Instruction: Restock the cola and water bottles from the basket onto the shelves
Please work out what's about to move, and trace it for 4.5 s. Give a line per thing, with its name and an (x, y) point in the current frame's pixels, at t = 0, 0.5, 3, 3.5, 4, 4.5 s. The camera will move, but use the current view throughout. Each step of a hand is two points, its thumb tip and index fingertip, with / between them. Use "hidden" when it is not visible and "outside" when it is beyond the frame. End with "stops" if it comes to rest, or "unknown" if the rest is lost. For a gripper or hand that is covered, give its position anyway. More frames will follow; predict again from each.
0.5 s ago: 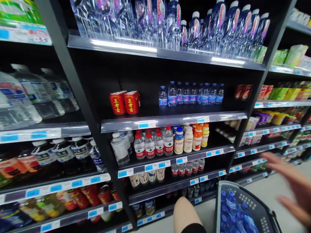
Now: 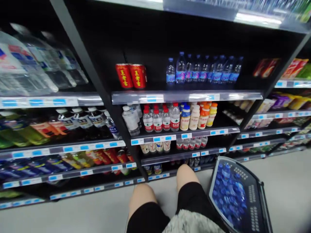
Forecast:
dark plastic shopping basket: (239, 196) (242, 196) outside stops
blue-capped water bottle: hidden hidden hidden hidden (243, 219) (244, 176)

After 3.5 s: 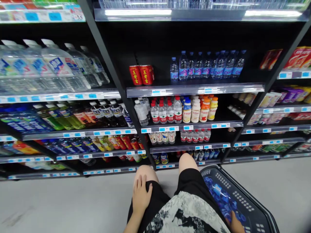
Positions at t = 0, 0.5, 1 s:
blue-capped water bottle: hidden (231, 199) (233, 161)
left hand: (149, 183)/(144, 176) (137, 189)/(131, 184) (132, 192)/(126, 189)
right hand: (227, 218)/(231, 218) (231, 191)/(232, 190) (255, 170)/(257, 175)

